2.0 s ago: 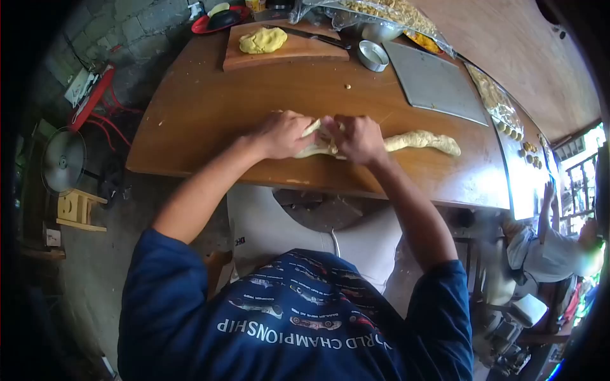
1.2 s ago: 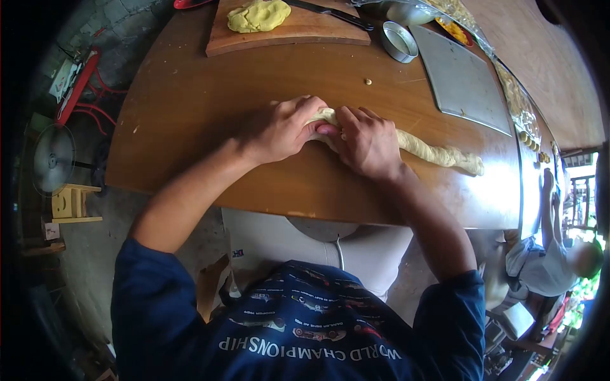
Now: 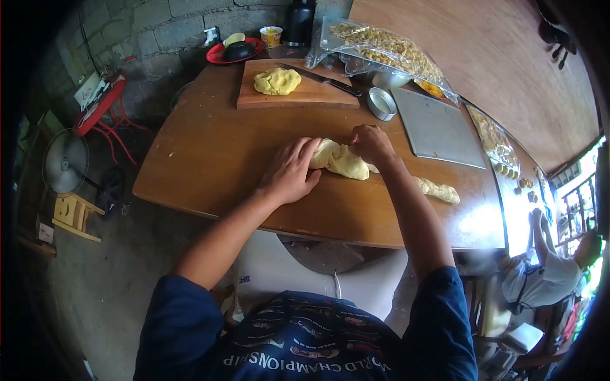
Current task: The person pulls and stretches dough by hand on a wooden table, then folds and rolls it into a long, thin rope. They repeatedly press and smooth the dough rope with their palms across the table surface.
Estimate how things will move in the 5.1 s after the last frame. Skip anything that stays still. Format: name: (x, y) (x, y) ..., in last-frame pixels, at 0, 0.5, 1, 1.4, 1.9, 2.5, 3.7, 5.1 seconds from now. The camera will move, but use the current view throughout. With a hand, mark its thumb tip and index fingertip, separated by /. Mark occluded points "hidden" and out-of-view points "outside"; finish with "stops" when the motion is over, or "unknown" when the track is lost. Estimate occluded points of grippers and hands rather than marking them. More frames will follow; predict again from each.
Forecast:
long pale dough rope: (351, 165) (386, 168) (353, 170) (386, 168) (382, 178) (377, 159) (379, 161) (373, 170)
left hand: (316, 170)/(319, 138) (316, 159)/(311, 143) (320, 163)/(325, 142) (323, 137)/(319, 131) (306, 202)/(319, 169) (314, 140)/(309, 133) (316, 139)/(310, 130) (298, 173)/(310, 148)
right hand: (356, 142)/(354, 140) (337, 149)/(334, 142) (331, 153)/(333, 143) (339, 143)/(341, 138) (313, 180)/(323, 167) (324, 122)/(333, 134) (323, 140)/(334, 140) (317, 177)/(320, 153)

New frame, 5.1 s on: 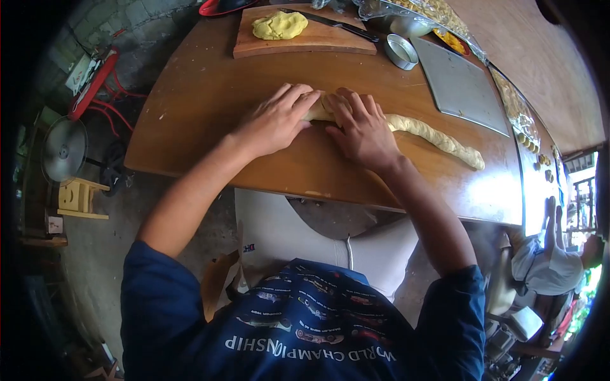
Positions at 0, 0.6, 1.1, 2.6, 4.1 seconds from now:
long pale dough rope: (396, 123) (395, 116) (358, 124) (307, 100) (306, 96)
left hand: (306, 125)/(320, 94) (320, 83)/(311, 81) (331, 120)/(323, 99) (354, 150)/(384, 122) (351, 147)/(354, 131)
right hand: (329, 129)/(333, 100) (329, 85)/(344, 88) (372, 135)/(373, 110) (359, 151)/(373, 155) (403, 141)/(399, 138)

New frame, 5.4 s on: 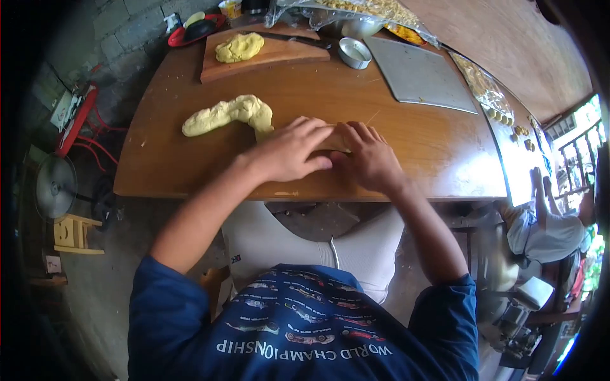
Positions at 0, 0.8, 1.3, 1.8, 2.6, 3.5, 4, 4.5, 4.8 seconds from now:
long pale dough rope: (255, 111) (259, 107) (258, 108) (260, 105) (265, 110) (264, 111) (269, 115) (270, 116) (274, 118)
left hand: (326, 158)/(332, 127) (337, 103)/(329, 89) (326, 121)/(326, 106) (331, 102)/(323, 103) (318, 144)/(322, 129) (327, 156)/(329, 130) (335, 134)/(329, 126) (333, 132)/(333, 123) (340, 155)/(343, 133)
right hand: (337, 152)/(337, 128) (337, 105)/(344, 99) (333, 123)/(340, 106) (336, 100)/(348, 107) (322, 153)/(333, 129) (355, 131)/(359, 116) (336, 97)/(345, 120) (371, 112)/(362, 115) (356, 156)/(359, 132)

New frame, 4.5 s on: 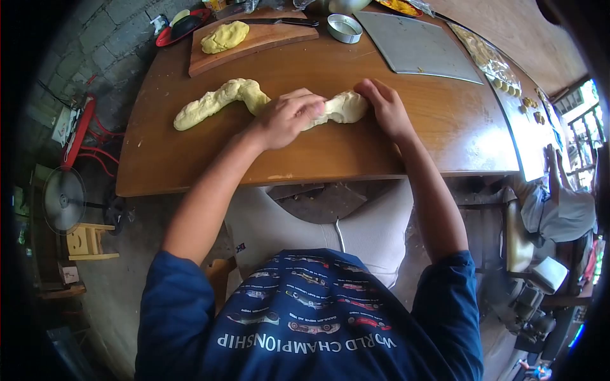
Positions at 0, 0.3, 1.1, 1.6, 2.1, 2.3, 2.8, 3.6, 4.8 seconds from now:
left hand: (321, 107)/(322, 99) (333, 131)/(335, 108) (344, 122)/(334, 92) (339, 110)/(330, 109) (327, 102)/(324, 97) (345, 125)/(321, 87) (338, 118)/(330, 109) (334, 111)/(324, 121) (337, 117)/(325, 117)
right hand: (363, 83)/(355, 88) (348, 131)/(351, 106) (353, 97)/(349, 110) (338, 121)/(344, 99) (342, 119)/(351, 99) (345, 132)/(339, 114) (357, 105)/(353, 99) (345, 112)/(344, 122) (333, 136)/(342, 129)

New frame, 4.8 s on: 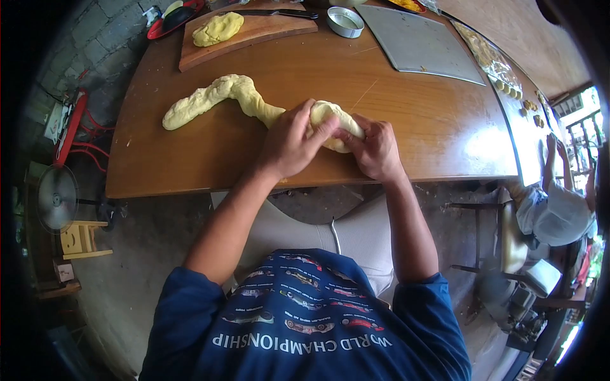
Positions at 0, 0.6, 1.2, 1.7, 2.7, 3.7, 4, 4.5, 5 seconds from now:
left hand: (337, 120)/(324, 119) (324, 128)/(320, 115) (337, 139)/(338, 113) (326, 126)/(330, 121) (333, 133)/(327, 116) (327, 138)/(331, 111) (320, 127)/(324, 118) (314, 129)/(322, 80) (326, 140)/(334, 100)
right hand: (332, 139)/(341, 131) (320, 140)/(341, 103) (334, 128)/(347, 124) (328, 136)/(324, 112) (361, 120)/(340, 121) (333, 124)/(337, 122) (344, 125)/(337, 126) (316, 143)/(322, 125) (333, 112)/(328, 116)

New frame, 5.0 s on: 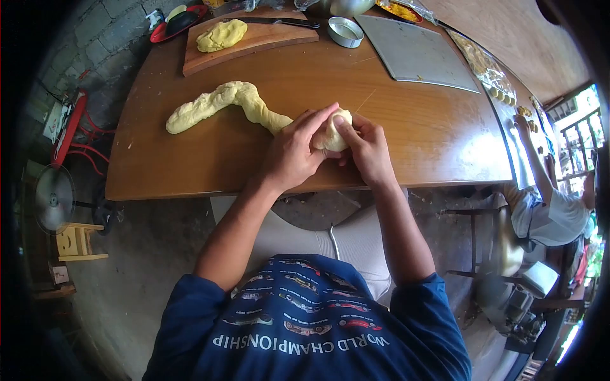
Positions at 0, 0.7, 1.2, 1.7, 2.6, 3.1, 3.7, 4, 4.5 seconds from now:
left hand: (328, 146)/(337, 108) (322, 137)/(328, 98) (329, 147)/(336, 102) (314, 135)/(324, 117) (309, 137)/(328, 114) (318, 130)/(325, 91) (323, 138)/(324, 114) (323, 136)/(319, 124) (333, 142)/(324, 124)
right hand: (335, 119)/(330, 124) (314, 164)/(317, 135) (335, 120)/(334, 123) (347, 129)/(329, 128) (350, 129)/(333, 136) (317, 157)/(317, 134) (347, 127)/(325, 127) (344, 124)/(329, 114) (330, 134)/(335, 116)

